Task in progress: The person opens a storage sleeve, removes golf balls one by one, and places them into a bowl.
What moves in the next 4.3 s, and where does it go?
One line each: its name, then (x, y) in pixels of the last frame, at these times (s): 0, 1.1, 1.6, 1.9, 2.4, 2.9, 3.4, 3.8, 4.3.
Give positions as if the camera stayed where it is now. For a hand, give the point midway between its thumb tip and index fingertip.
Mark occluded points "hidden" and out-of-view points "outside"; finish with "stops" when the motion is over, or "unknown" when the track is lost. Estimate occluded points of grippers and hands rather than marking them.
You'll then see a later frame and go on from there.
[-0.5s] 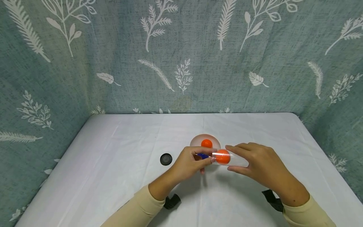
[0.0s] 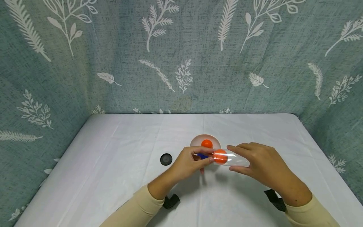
clear plastic storage sleeve: (232, 158) (233, 159) (238, 156) (241, 153) (242, 153) (241, 153) (236, 156) (216, 158) (188, 160)
orange golf ball: (221, 157) (215, 157) (208, 149) (201, 140) (198, 143) (198, 147) (198, 148) (196, 149) hidden
left hand: (210, 156) (209, 157) (201, 149) (196, 140) (193, 143) (193, 147) (193, 146) (177, 140) (155, 145)
right hand: (223, 159) (224, 160) (228, 156) (232, 153) (233, 154) (233, 153) (226, 155) (208, 158) (182, 160)

